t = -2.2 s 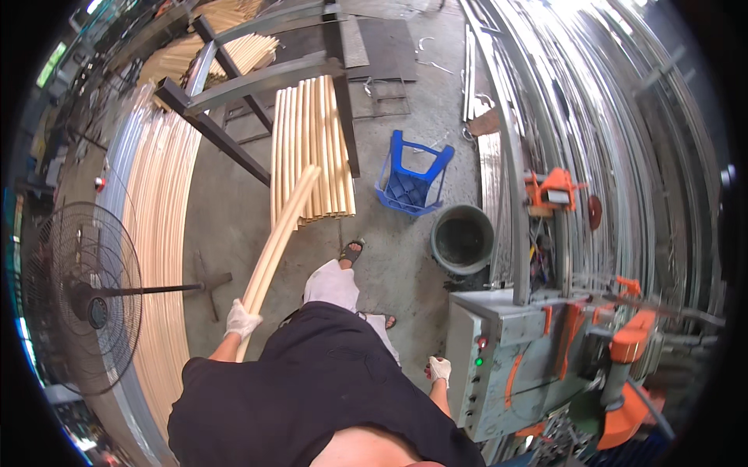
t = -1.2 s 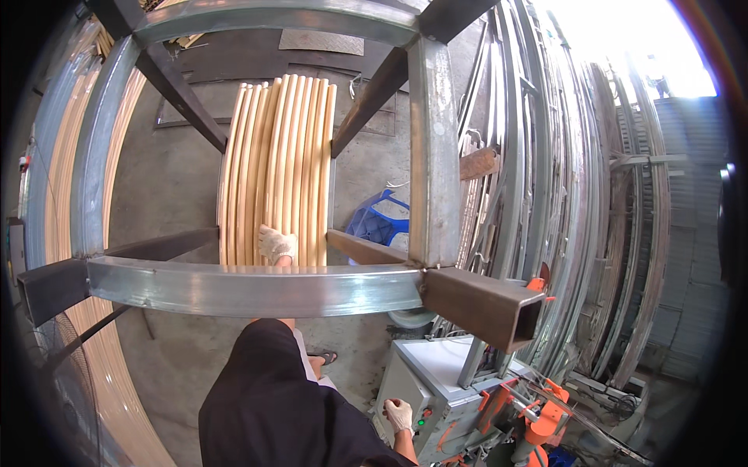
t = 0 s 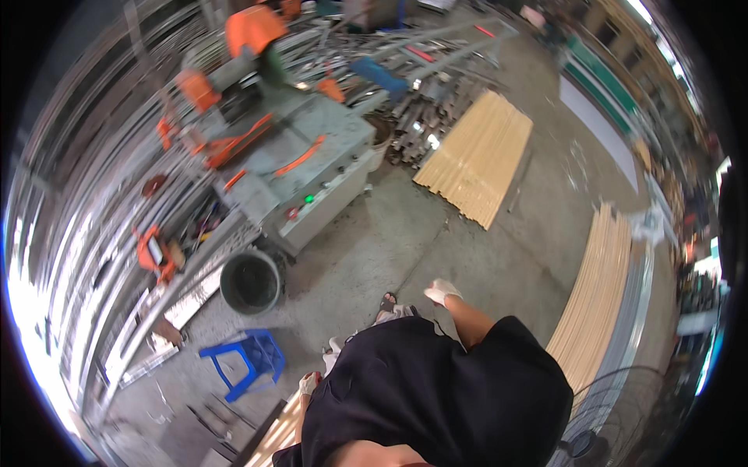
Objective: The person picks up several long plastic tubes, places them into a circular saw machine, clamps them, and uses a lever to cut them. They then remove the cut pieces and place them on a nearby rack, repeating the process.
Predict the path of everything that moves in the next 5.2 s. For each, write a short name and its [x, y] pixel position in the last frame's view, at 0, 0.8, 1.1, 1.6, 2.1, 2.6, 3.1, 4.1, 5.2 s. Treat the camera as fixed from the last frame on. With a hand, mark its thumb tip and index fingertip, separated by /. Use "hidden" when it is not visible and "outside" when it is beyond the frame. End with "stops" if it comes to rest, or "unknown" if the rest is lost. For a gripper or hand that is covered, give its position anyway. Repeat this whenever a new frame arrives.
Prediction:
bunch of long beige tubes: [510, 175] [510, 175] [510, 175] [510, 175] [501, 201] [536, 183] [563, 172] [493, 45] [393, 153]
left hand: [317, 372]/[317, 376] [339, 248]/[339, 252] [374, 183]/[375, 186] [371, 244]/[368, 246] [417, 218]/[413, 220] [449, 196]/[444, 199] [534, 198]/[534, 204] [542, 99]/[538, 95] [204, 356]/[204, 329]
right hand: [427, 294]/[431, 297] [454, 285]/[452, 290] [477, 265]/[474, 268] [484, 235]/[481, 235] [480, 235]/[477, 233] [507, 233]/[504, 235] [525, 284]/[524, 286] [545, 152]/[550, 149] [395, 176]/[368, 160]

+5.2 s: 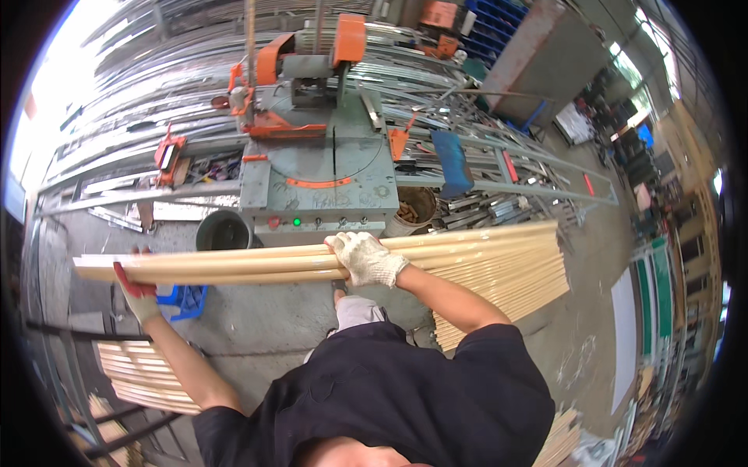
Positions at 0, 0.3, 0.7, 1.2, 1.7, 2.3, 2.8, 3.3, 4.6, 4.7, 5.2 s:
bunch of long beige tubes: [327, 260] [325, 201] [297, 183] [303, 172] [302, 178] [289, 181] [272, 168] [272, 169] [316, 150] stops
orange circular saw head with lever: [321, 64] [321, 64] [321, 64] [321, 64] [321, 64] [321, 64] [321, 64] [321, 64] [306, 64] [304, 64] [312, 86]
left hand: [117, 264]/[135, 249] [160, 243]/[166, 233] [185, 191]/[187, 187] [224, 155]/[228, 156] [220, 148]/[226, 149] [204, 153]/[208, 156] [197, 154]/[202, 154] [198, 154]/[204, 154] [197, 246]/[198, 250] [206, 237]/[209, 240] [271, 131]/[283, 105]
right hand: [350, 274]/[334, 242] [353, 202]/[340, 184] [348, 173]/[336, 156] [353, 166]/[355, 147] [327, 163]/[335, 142] [307, 169]/[313, 149] [308, 181]/[314, 179] [332, 243]/[343, 248] unknown

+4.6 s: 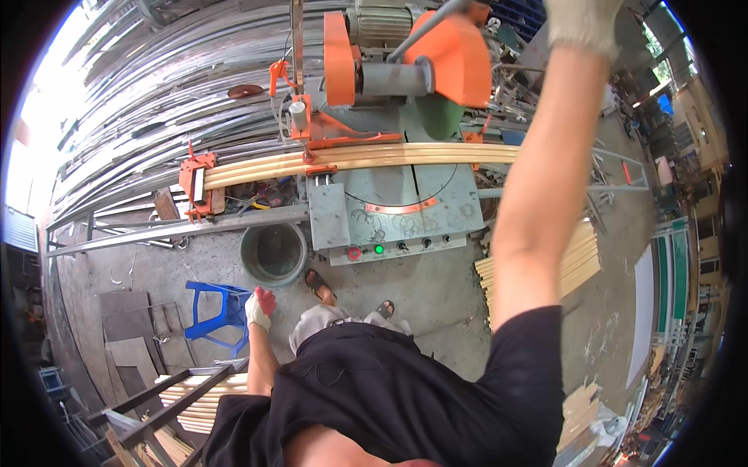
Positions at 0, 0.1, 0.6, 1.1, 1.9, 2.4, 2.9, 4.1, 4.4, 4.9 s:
orange circular saw head with lever: [428, 88] [430, 90] [441, 125] [443, 130] [417, 137] [408, 141] [410, 141] [406, 134] [403, 128] [404, 94]
left hand: [261, 284]/[263, 289] [276, 280]/[279, 281] [491, 291]/[498, 242] [512, 311]/[523, 284] [506, 313]/[519, 296] [503, 319]/[514, 301] [494, 319]/[507, 305] [474, 327]/[490, 319] [433, 312]/[445, 281] [282, 199]/[277, 184]

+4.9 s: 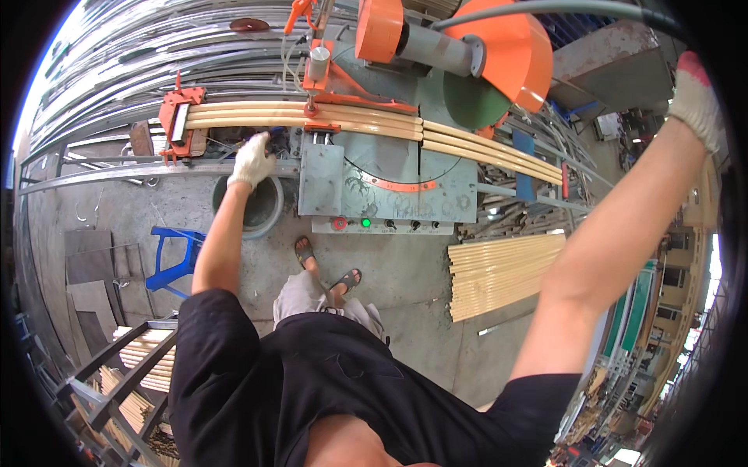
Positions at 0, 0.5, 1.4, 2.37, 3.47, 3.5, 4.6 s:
bunch of short beige tubes: [304, 116] [304, 119] [307, 118] [230, 276] [222, 398] [215, 396] [180, 383]
orange circular saw head with lever: [450, 70] [458, 43] stops
left hand: [270, 153]/[267, 134] [259, 123]/[269, 99] [261, 125]/[268, 106] [242, 283]/[234, 280] [259, 401]/[258, 409] [250, 396]/[250, 404] [198, 374]/[197, 387]

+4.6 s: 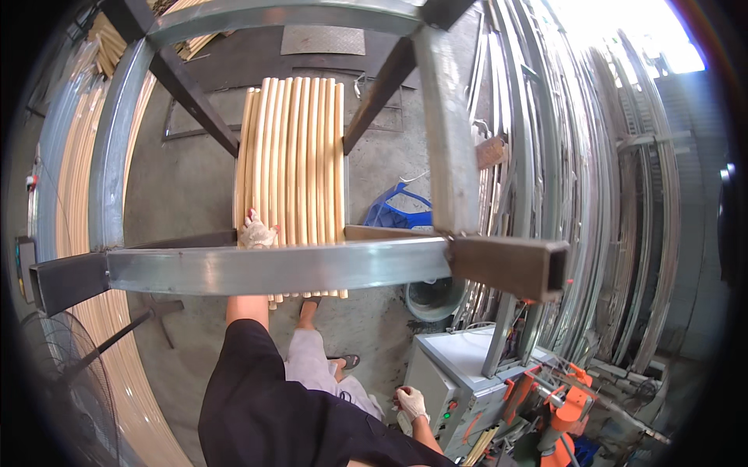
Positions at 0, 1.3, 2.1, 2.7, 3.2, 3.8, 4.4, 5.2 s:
bunch of long beige tubes: [479, 447] [476, 462] [476, 456] [516, 398] [524, 366] [525, 367] [523, 372] [520, 380]
left hand: [276, 226]/[249, 210] [474, 440]/[490, 439] [481, 435]/[488, 432] [523, 361]/[531, 361] [531, 320]/[543, 320] [531, 340]/[540, 340] [530, 338]/[541, 337] [511, 338]/[530, 328]
right hand: [401, 392]/[397, 392] [353, 459]/[350, 456] [370, 458]/[365, 455] [386, 438]/[379, 436] [404, 442]/[399, 443] [426, 426]/[419, 430] [426, 427]/[426, 423] unknown

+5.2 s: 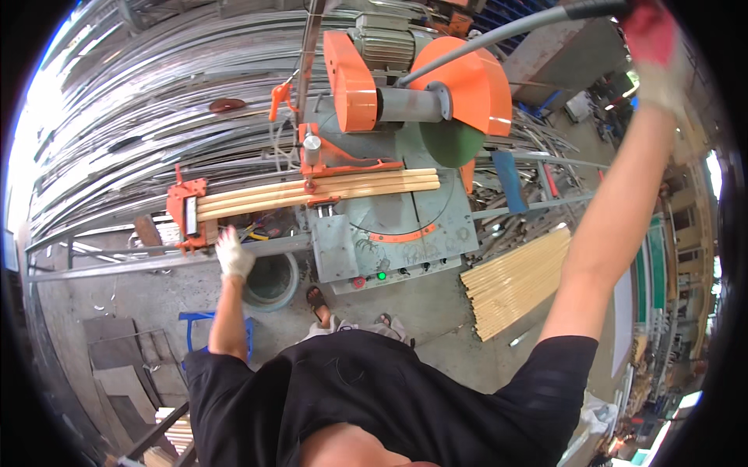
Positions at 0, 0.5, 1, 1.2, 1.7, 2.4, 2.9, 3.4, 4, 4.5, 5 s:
orange circular saw head with lever: [432, 102] [451, 176] [466, 200] [463, 202] [453, 207] [446, 205] [446, 207] [446, 205] [447, 206] [445, 208] [437, 195]
left hand: [250, 253]/[233, 227] [346, 327]/[336, 313] [546, 353]/[556, 330] [531, 354]/[545, 338] [531, 359]/[543, 341] [528, 361]/[540, 345] [521, 356]/[535, 344] [515, 358]/[529, 346] [508, 359]/[524, 349] [500, 361]/[517, 351] [489, 368]/[506, 352]

